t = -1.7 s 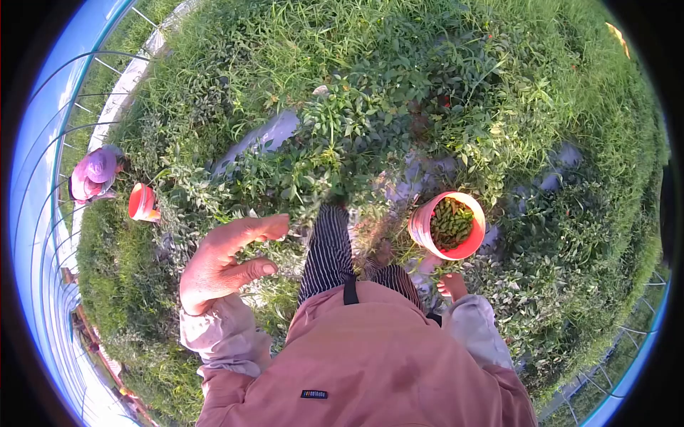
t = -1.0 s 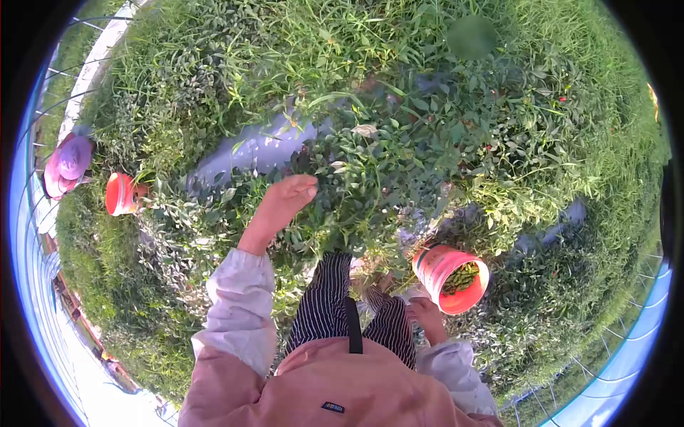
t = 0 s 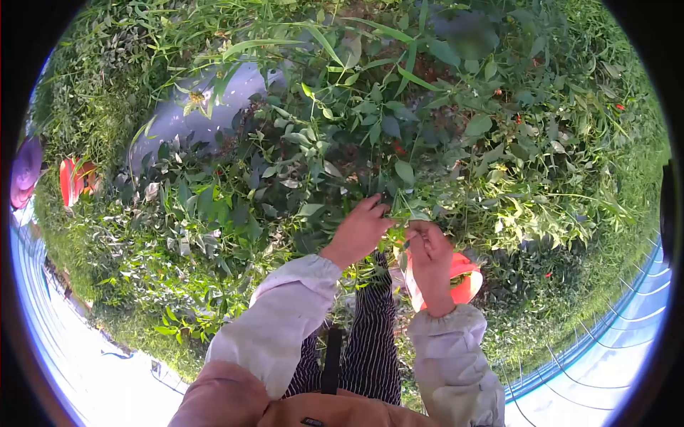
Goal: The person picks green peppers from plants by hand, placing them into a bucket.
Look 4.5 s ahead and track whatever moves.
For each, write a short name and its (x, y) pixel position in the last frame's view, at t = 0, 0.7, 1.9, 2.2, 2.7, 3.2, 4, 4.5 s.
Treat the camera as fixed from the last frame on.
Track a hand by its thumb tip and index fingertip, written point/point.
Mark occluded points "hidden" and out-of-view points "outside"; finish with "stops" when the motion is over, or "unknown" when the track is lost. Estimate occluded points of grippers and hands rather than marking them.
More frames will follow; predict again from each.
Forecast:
left hand: (383, 231)/(393, 220) (385, 242)/(391, 219) (398, 235)/(401, 224) (393, 236)/(397, 227) (385, 205)/(369, 169) (401, 215)/(393, 182) (404, 219)/(402, 197) (401, 222)/(397, 189)
right hand: (414, 235)/(411, 227) (358, 175)/(352, 157) (336, 114)/(344, 103) (362, 134)/(369, 123) (377, 150)/(372, 139) (333, 120)/(327, 117) (359, 124)/(353, 119) (441, 92)/(437, 99)

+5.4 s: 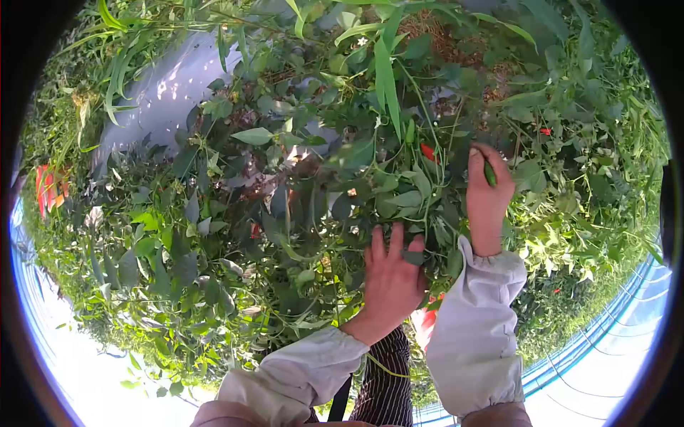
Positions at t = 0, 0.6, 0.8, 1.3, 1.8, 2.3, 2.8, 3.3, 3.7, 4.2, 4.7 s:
handful of green peppers: (489, 173) hidden hidden hidden hidden hidden hidden hidden hidden hidden (482, 204)
left hand: (413, 271)/(417, 237) (429, 274)/(428, 236) (428, 275)/(427, 240) (428, 282)/(431, 246) (431, 279)/(437, 245) (435, 293)/(436, 266) (437, 291)/(437, 260) (429, 295)/(426, 274) (436, 302)/(432, 265) (440, 297)/(436, 262) (434, 284)/(436, 240)
right hand: (477, 154)/(477, 148) (360, 143)/(363, 139) (379, 163)/(381, 162) (389, 156)/(392, 157) (379, 163)/(389, 158) (379, 186)/(385, 182) (392, 179)/(394, 176) (380, 208)/(382, 192) (384, 205)/(386, 192) (367, 193)/(365, 187) (460, 189)/(474, 174)

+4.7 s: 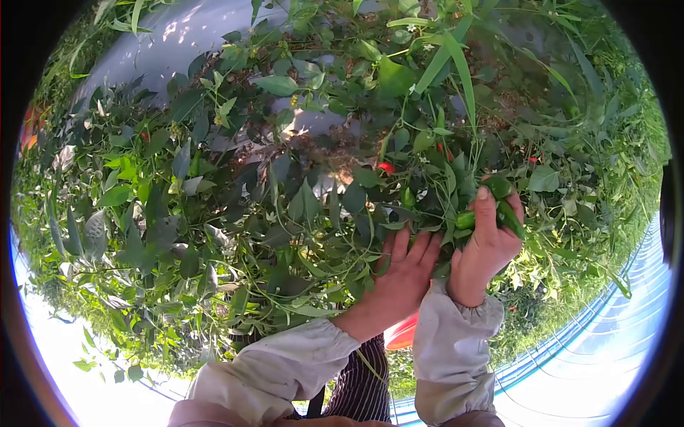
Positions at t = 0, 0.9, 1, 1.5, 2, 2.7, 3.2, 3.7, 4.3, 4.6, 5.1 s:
handful of green peppers: (496, 208) (476, 308) (493, 324) hidden hidden hidden hidden hidden hidden hidden hidden
green pepper: hidden (470, 269) (470, 269) (470, 269) (449, 262) hidden hidden hidden hidden hidden hidden
left hand: (426, 279)/(435, 237) (414, 264)/(425, 249) (407, 261)/(419, 249) (415, 266)/(425, 256) (422, 270)/(430, 254) (420, 253)/(416, 249) (345, 215)/(336, 191) (415, 300)/(374, 238) (445, 207)/(441, 166) (420, 177)/(410, 136) (385, 161)/(378, 126)
right hand: (480, 191)/(492, 180) (471, 290)/(488, 286) (488, 309)/(510, 306) (437, 327)/(449, 328) (451, 277)/(455, 258) (467, 315)/(469, 311) (470, 257)/(499, 238) (491, 216)/(495, 204) (299, 227)/(314, 189) (385, 245)/(390, 230) (405, 172)/(417, 153)

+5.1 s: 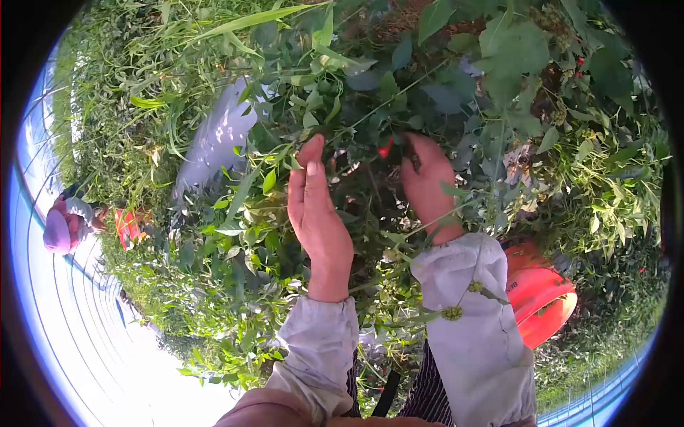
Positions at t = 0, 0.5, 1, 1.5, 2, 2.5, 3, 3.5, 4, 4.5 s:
red pepper: (385, 151) (370, 215) hidden hidden hidden hidden hidden hidden hidden hidden
handful of green peppers: hidden hidden hidden hidden hidden hidden hidden hidden (445, 195) (441, 249)
left hand: (310, 165)/(313, 143) (311, 165)/(321, 144) (313, 162)/(319, 140) (327, 161)/(323, 142) (320, 162)/(322, 144) (352, 166)/(341, 148) (353, 166)/(343, 147) (370, 167)/(360, 144) (423, 178)/(407, 157) (421, 188)/(418, 182)
right hand: (402, 161)/(404, 137) (364, 196)/(367, 192) (411, 188)/(412, 184) (391, 174)/(393, 171) (403, 176)/(411, 165) (417, 214)/(426, 184) (540, 325)/(549, 315) (538, 140)/(530, 135) (446, 239)/(453, 223) (426, 252)/(436, 233)

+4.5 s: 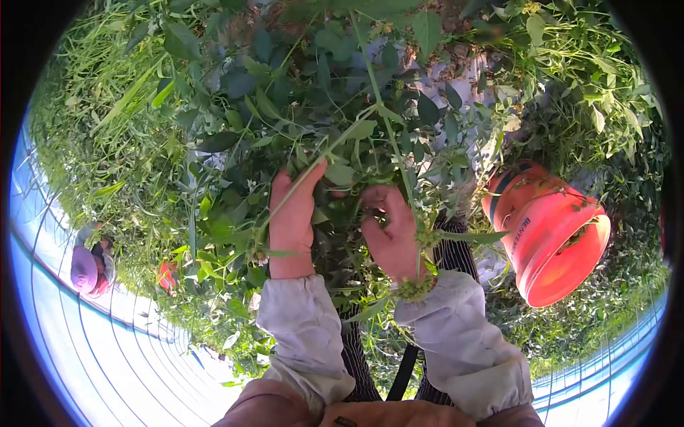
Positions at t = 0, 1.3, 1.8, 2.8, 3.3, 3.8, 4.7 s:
handful of green peppers: (378, 217) (342, 267) hidden hidden (372, 162) (336, 219) (411, 153)
left hand: (324, 162)/(326, 156) (337, 169)/(341, 166) (328, 187)/(299, 191) (275, 189)/(279, 187) (317, 177)/(309, 171) (341, 171)/(337, 165) (312, 177)/(319, 184)
right hand: (365, 225)/(365, 201) (332, 247)/(318, 234) (265, 232)/(270, 218) (391, 132)/(374, 119) (369, 172)/(372, 164) (337, 226)/(341, 201) (412, 180)/(411, 132)

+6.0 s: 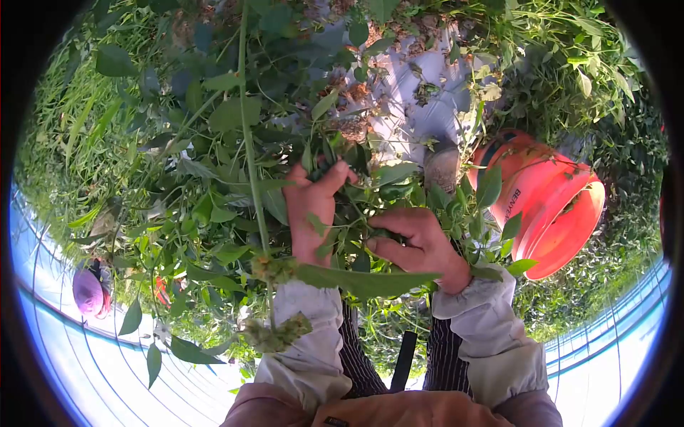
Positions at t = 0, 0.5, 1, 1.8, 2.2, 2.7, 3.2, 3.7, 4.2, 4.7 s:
handful of green peppers: (383, 235) hidden hidden hidden hidden (384, 301) (439, 293) hidden hidden hidden
left hand: (344, 163)/(340, 158) (329, 159)/(332, 158) (329, 163)/(329, 161) (331, 164)/(327, 161) (331, 164)/(328, 164) (334, 161)/(329, 161) (327, 158)/(316, 161) (233, 176)/(248, 181) (211, 190)/(228, 183) (328, 188)/(321, 151)
right hand: (374, 243)/(373, 224) (420, 183)/(407, 180) (378, 238)/(378, 222) (406, 205)/(397, 186) (375, 245)/(376, 233) (365, 276)/(355, 268) (442, 279)/(433, 259) (562, 216)/(568, 199) (444, 131)/(422, 135) (341, 201)/(344, 154)

